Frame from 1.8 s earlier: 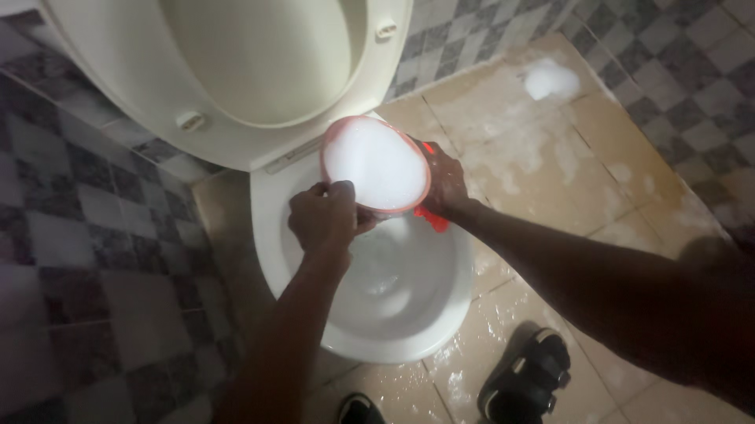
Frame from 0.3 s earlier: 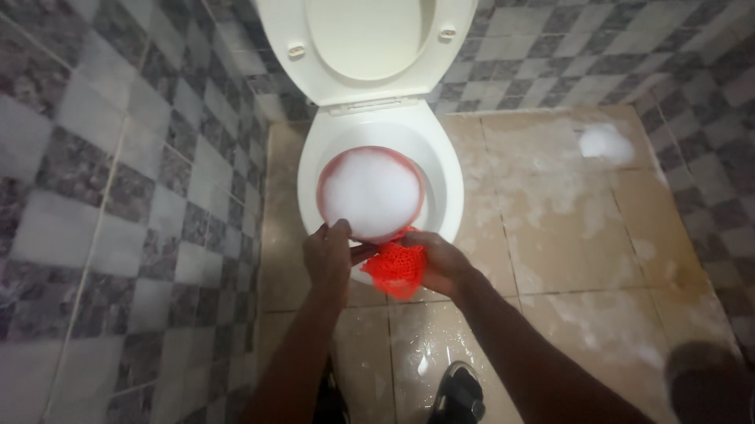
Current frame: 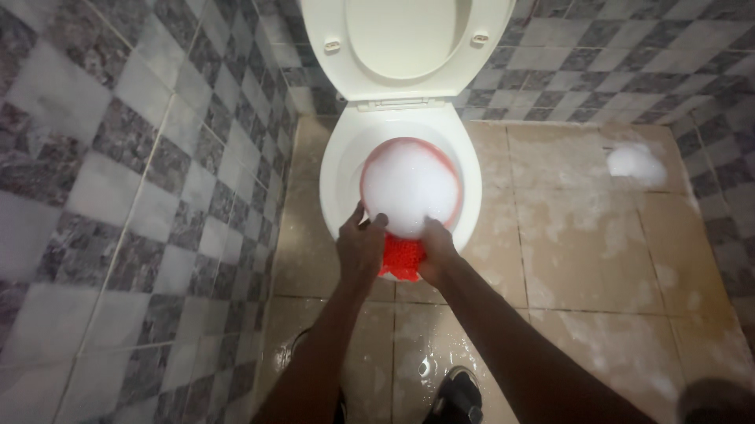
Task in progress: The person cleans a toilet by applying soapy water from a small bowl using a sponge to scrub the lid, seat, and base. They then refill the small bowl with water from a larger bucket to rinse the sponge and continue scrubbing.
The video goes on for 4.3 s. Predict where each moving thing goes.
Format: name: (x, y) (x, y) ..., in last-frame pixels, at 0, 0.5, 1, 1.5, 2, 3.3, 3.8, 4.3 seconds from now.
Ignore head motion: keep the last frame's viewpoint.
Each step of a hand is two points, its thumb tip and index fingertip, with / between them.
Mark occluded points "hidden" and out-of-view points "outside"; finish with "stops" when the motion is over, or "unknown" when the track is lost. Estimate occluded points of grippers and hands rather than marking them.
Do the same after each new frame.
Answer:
small pink plastic bowl: (409, 188) (421, 171) (431, 200) (501, 220) (518, 204) (522, 154) (528, 149) (524, 157)
red mesh sponge: (402, 257) (392, 242) (352, 234) (409, 252) (445, 199) (440, 149) (430, 153) (439, 152)
left hand: (384, 213)/(365, 197) (403, 232)/(401, 228) (402, 245)/(396, 229) (425, 260)/(429, 242) (469, 220)/(455, 188) (463, 160)/(456, 148) (432, 165)/(444, 143) (444, 176)/(452, 145)
right hand: (416, 217)/(403, 215) (436, 212)/(423, 216) (474, 208)/(479, 193) (543, 233)/(540, 221) (548, 220)/(557, 214) (543, 153)/(558, 185) (549, 146)/(570, 179) (549, 154)/(546, 185)

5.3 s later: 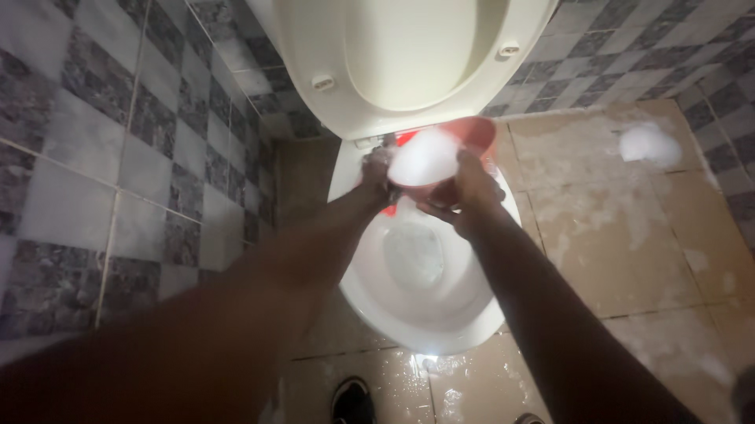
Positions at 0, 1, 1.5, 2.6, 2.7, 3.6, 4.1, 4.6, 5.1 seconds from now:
small pink plastic bowl: (441, 158) (436, 152) (407, 137) outside outside outside outside outside outside
red mesh sponge: (396, 167) (377, 170) (365, 157) (557, 247) (597, 276) outside outside outside outside
left hand: (406, 153)/(393, 144) (385, 164)/(372, 149) (367, 146)/(356, 139) (607, 244)/(602, 253) (643, 266)/(636, 275) outside/(742, 378) outside/(743, 361) outside (741, 395)/outside
right hand: (464, 149)/(442, 175) (442, 145)/(433, 175) (367, 153)/(448, 174) outside outside outside outside outside outside

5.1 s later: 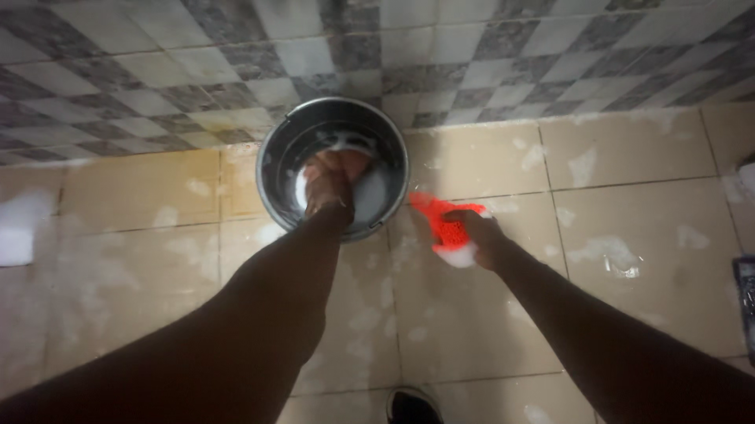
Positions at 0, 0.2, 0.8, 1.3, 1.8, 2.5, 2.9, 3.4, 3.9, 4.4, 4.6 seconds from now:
small pink plastic bowl: (342, 172) (354, 187) (338, 164) (237, 330) outside outside outside outside outside outside outside
red mesh sponge: (449, 225) (451, 233) (415, 245) (343, 326) outside outside outside outside outside outside outside
left hand: (336, 188)/(321, 165) (329, 196)/(316, 187) (309, 203)/(318, 195) (220, 406)/(232, 362) outside outside outside outside outside outside outside
right hand: (448, 215)/(443, 213) (451, 223)/(442, 217) (402, 227)/(395, 226) (322, 310)/(309, 312) outside outside outside outside outside outside outside

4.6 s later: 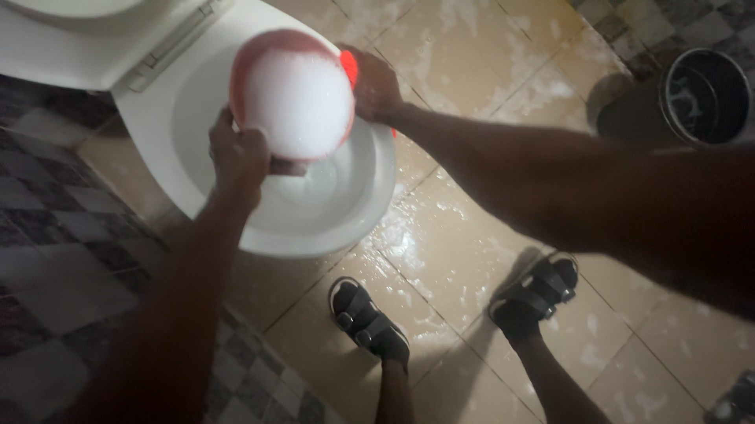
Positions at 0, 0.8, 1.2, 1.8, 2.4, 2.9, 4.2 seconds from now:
small pink plastic bowl: (293, 95) (237, 140) (232, 161) (184, 236) (119, 262) (7, 242) outside
red mesh sponge: (349, 68) (324, 89) (341, 119) (309, 212) (222, 241) (136, 174) (183, 152)
left hand: (253, 136)/(245, 94) (195, 182)/(174, 142) (194, 217)/(166, 173) (174, 293)/(149, 258) (88, 325)/(48, 281) outside outside
right hand: (330, 80)/(334, 43) (317, 116)/(312, 53) (320, 170)/(311, 142) (304, 221)/(303, 208) (229, 258)/(196, 240) (133, 226)/(125, 157) (170, 118)/(188, 122)

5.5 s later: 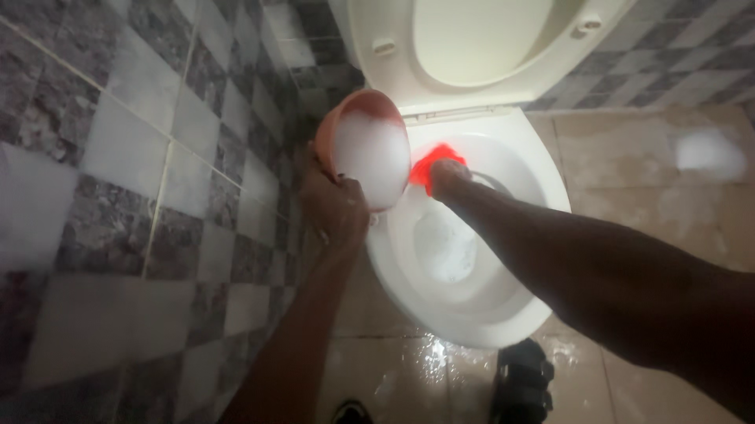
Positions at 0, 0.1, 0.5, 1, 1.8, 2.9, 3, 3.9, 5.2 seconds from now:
small pink plastic bowl: (363, 151) (367, 151) (389, 200) (481, 253) (418, 272) (469, 253) (486, 253) (599, 247) (440, 198)
red mesh sponge: (434, 166) (427, 166) (491, 314) (471, 311) (522, 270) (561, 209) (610, 194) (659, 105) (474, 153)
left hand: (336, 176)/(312, 145) (341, 176)/(317, 145) (364, 233)/(351, 191) (441, 272)/(434, 218) (396, 305)/(378, 272) (449, 275)/(456, 268) (464, 280)/(470, 272) (565, 276)/(568, 262) (426, 220)/(438, 207)
right hand: (428, 157)/(437, 163) (420, 167)/(425, 172) (504, 320)/(511, 309) (464, 306)/(470, 300) (517, 274)/(518, 262) (545, 202)/(540, 208) (601, 174)/(587, 192) (670, 75)/(659, 66) (479, 155)/(488, 160)

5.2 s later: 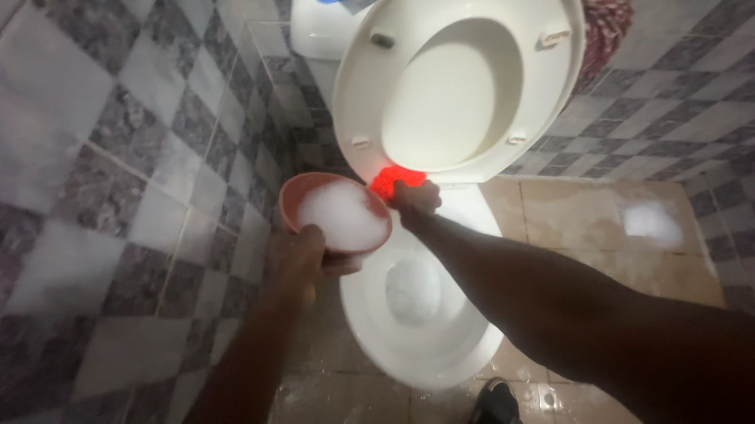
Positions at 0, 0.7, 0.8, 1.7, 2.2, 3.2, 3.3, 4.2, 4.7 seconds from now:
small pink plastic bowl: (335, 214) (276, 212) (277, 214) (611, 355) outside (707, 423) (691, 419) (749, 422) (751, 412)
red mesh sponge: (396, 183) (368, 172) (362, 179) (610, 403) outside outside outside outside outside
left hand: (319, 231)/(338, 222) (255, 226)/(281, 222) (255, 231)/(284, 225) (579, 357)/(573, 322) (736, 423)/(741, 396) (701, 415)/(711, 400) (684, 397)/(682, 387) (714, 401)/(710, 396) (707, 391)/(715, 380)
right hand: (399, 185)/(410, 189) (369, 175)/(379, 181) (369, 177)/(375, 184) (624, 383)/(613, 374) outside outside outside outside outside/(677, 421)

